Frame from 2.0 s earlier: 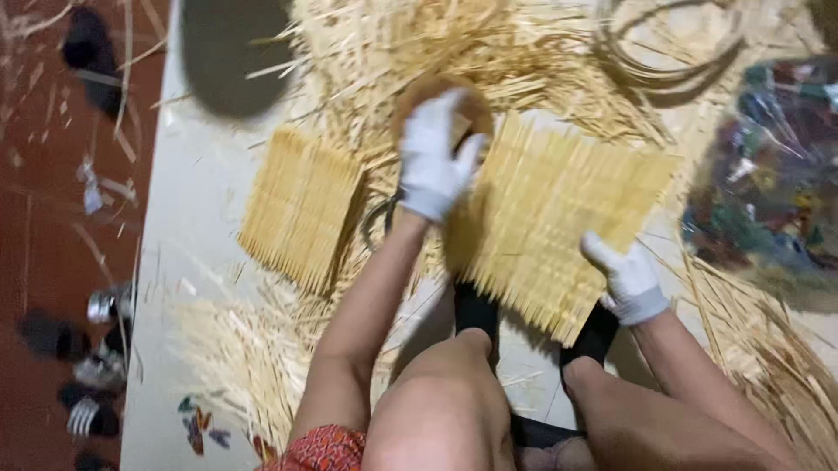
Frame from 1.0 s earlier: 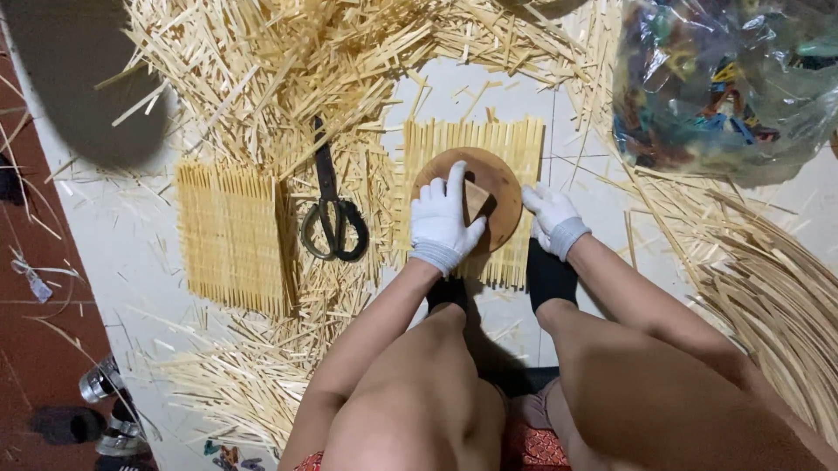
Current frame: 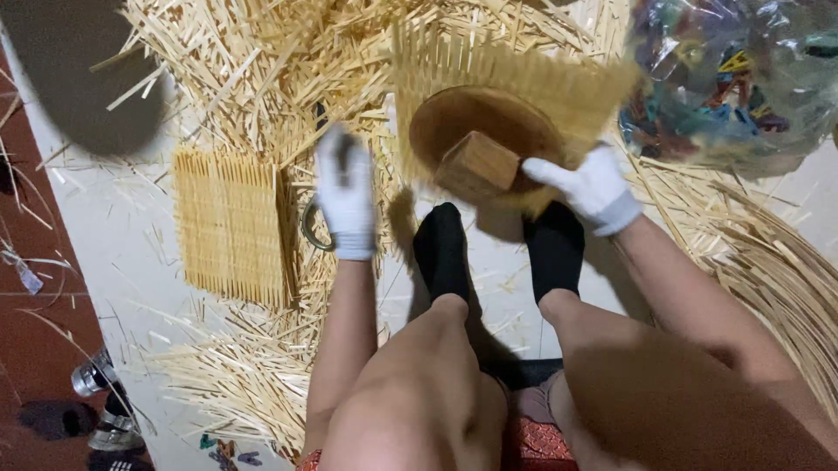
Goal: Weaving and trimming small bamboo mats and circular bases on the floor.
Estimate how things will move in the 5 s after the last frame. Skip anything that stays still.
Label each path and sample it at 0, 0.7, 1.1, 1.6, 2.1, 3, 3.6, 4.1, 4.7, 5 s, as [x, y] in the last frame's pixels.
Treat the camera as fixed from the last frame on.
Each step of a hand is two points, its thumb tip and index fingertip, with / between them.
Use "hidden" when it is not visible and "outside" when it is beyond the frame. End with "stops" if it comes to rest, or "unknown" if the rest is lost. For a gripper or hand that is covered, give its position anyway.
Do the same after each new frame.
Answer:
woven bamboo mat: [504, 111] [494, 170] [492, 170] [492, 163] [489, 160] [489, 161] [483, 147] [487, 147] [485, 145] [489, 161]
left hand: [367, 155]/[343, 129] [487, 191]/[490, 165] [481, 184]/[489, 167] [466, 144]/[454, 97] [461, 140]/[429, 104] [457, 150]/[450, 107] [455, 218]/[477, 152] [479, 225]/[489, 160] [500, 227]/[499, 176] [499, 226]/[498, 173]
right hand: [529, 169]/[528, 142] [548, 193]/[516, 188] [526, 185]/[506, 139] [518, 169]/[500, 81] [513, 164]/[529, 81] [512, 168]/[523, 83] [515, 223]/[519, 146] [511, 230]/[521, 147] [505, 247]/[521, 151] [455, 136]/[455, 97]

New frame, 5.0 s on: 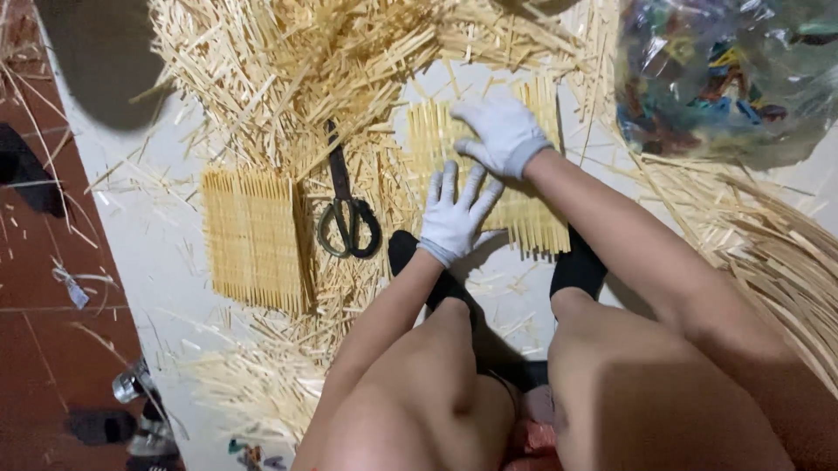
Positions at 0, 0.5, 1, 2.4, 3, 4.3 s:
woven bamboo mat: [490, 170] [486, 156] [494, 171] [493, 163] [502, 153] [491, 145]
thin bamboo hoop: hidden hidden hidden hidden [667, 39] [508, 142]
left hand: [503, 232]/[499, 181] [499, 216]/[496, 173] [461, 186]/[430, 172] [468, 192]/[477, 160] [473, 178]/[484, 152] [443, 169]/[426, 122]
right hand: [455, 147]/[454, 112] [512, 158]/[526, 131] [529, 166]/[558, 147] outside [658, 73]/[641, 73] [610, 102]/[581, 95]

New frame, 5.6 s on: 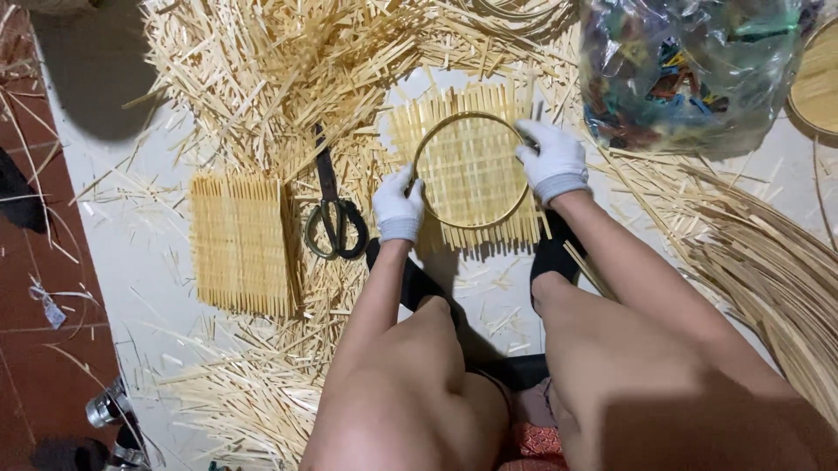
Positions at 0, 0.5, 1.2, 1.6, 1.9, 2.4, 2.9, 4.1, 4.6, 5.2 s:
woven bamboo mat: [469, 167] [469, 167] [482, 205] [485, 216] [483, 213] [490, 218] [487, 219] [483, 221] [482, 227] [484, 231]
thin bamboo hoop: [471, 170] [473, 173] [484, 207] [486, 218] [483, 215] [490, 213] [486, 213] [489, 218] [486, 221] [484, 225]
left hand: [419, 182]/[411, 166] [420, 186]/[406, 159] [436, 219]/[427, 190] [436, 224]/[429, 202] [453, 180]/[451, 164] [471, 168]/[484, 157] [473, 166]/[481, 156] [446, 202]/[442, 182] [440, 210]/[438, 190] [440, 201]/[441, 191]
right hand: [517, 147]/[518, 125] [519, 156]/[521, 131] [535, 186]/[535, 164] [532, 189]/[531, 175] [503, 174]/[501, 156] [505, 168]/[497, 161] [496, 165]/[495, 158] [485, 155]/[487, 153] [450, 189]/[446, 180] [447, 182]/[459, 180]

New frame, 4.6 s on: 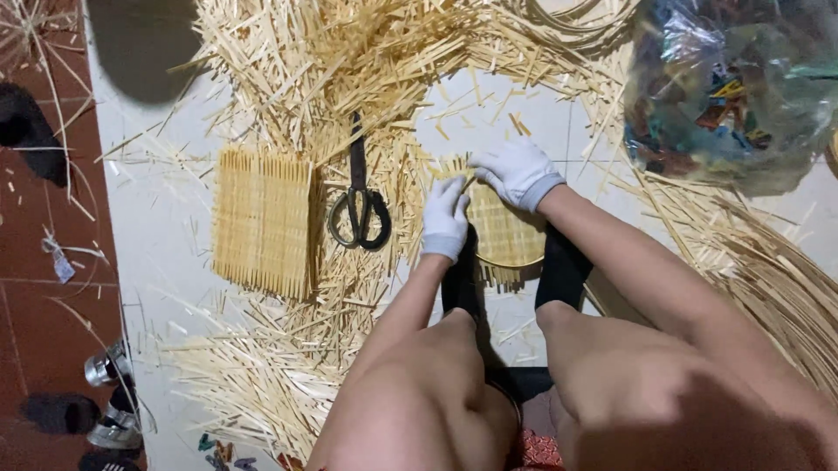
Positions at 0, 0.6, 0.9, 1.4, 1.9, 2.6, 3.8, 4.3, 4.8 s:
woven bamboo mat: [504, 220] [504, 225] [506, 226] [522, 226] [508, 239] [523, 212] [511, 220] [517, 216] [525, 129]
thin bamboo hoop: [509, 215] [505, 218] [507, 220] [519, 216] [510, 227] [523, 215] [514, 220] [520, 217] [523, 145]
left hand: [463, 198]/[464, 178] [462, 189]/[464, 180] [462, 187]/[464, 181] [498, 244]/[492, 237] [513, 277]/[519, 291] [493, 174]/[486, 173] [479, 177]/[482, 174] [482, 176]/[477, 167] [483, 159]/[498, 127]
right hand: [477, 177]/[474, 168] [474, 171]/[485, 170] [471, 167]/[485, 173] [457, 189]/[458, 171] [444, 207]/[463, 210] [575, 187]/[580, 183] [505, 158]/[511, 165] [511, 155]/[518, 160] [556, 140]/[566, 108]

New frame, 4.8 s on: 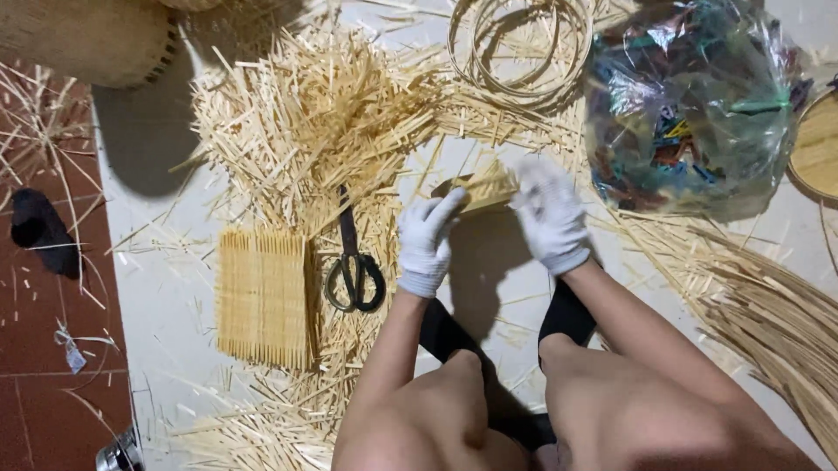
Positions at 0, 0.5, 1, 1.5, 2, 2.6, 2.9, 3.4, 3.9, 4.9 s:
woven bamboo mat: [487, 190] [486, 189] [511, 194] [517, 219] [505, 221] [501, 216] [483, 152] [469, 195] stops
round wooden mold with block handle: [453, 187] [468, 180] [499, 178] [507, 199] [502, 220] [494, 217] [486, 156] [470, 197] [468, 195] [454, 184]
thin bamboo hoop: [487, 204] [486, 198] [513, 199] [519, 225] [508, 224] [503, 218] [484, 156] [470, 198] stops
large black scissors: [351, 253] [351, 253] [351, 253] [351, 253] [351, 253] [351, 253] [351, 253] [351, 253] [346, 256] [377, 283]
left hand: [453, 219]/[460, 192] [458, 214]/[463, 197] [468, 211]/[466, 197] [466, 235]/[477, 224] [463, 291]/[464, 281] [458, 293]/[461, 281] [454, 294]/[460, 283] [420, 280]/[422, 273] [365, 288]/[346, 278] [394, 313]/[385, 303]
right hand: [518, 196]/[522, 168] [500, 197]/[494, 187] [553, 183]/[552, 177] [569, 208]/[565, 196] [495, 249]/[503, 199] [471, 234]/[484, 199] [462, 191]/[485, 129] [479, 208]/[476, 167] [526, 233]/[505, 221] [487, 200]/[473, 172]

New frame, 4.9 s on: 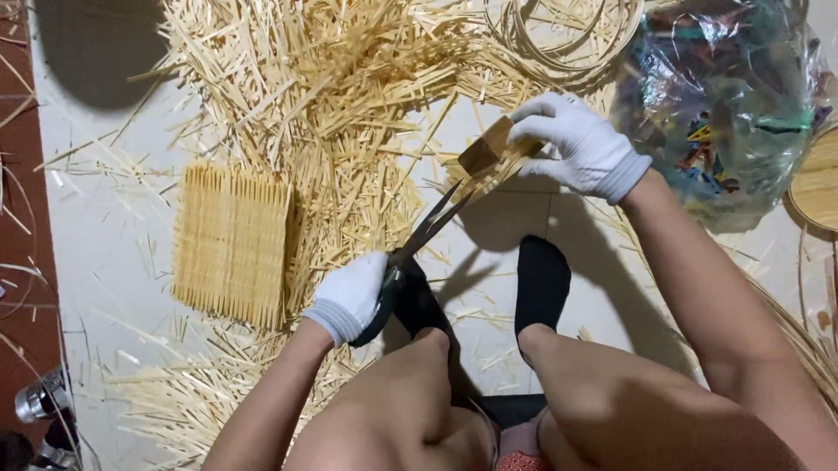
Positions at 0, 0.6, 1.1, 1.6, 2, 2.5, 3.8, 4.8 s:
round wooden mold with block handle: [490, 152] [493, 157] [489, 161] [483, 159] [472, 164] [481, 165] [493, 153] [483, 164]
large black scissors: [403, 254] [405, 233] [443, 247] [443, 245] [438, 245] [440, 242] [447, 232] [457, 233]
left hand: [393, 283]/[382, 270] [399, 254]/[384, 242] [437, 270]/[424, 258] [437, 272]/[427, 263] [428, 275]/[423, 262] [427, 265]/[421, 252] [439, 257]/[433, 236] [451, 259]/[448, 236]
right hand: [523, 176]/[515, 142] [529, 178]/[521, 143] [509, 196]/[505, 127] [533, 163]/[513, 133] [665, 64]/[658, 68] [519, 191]/[510, 109] [522, 187]/[527, 99] [511, 195]/[516, 138]

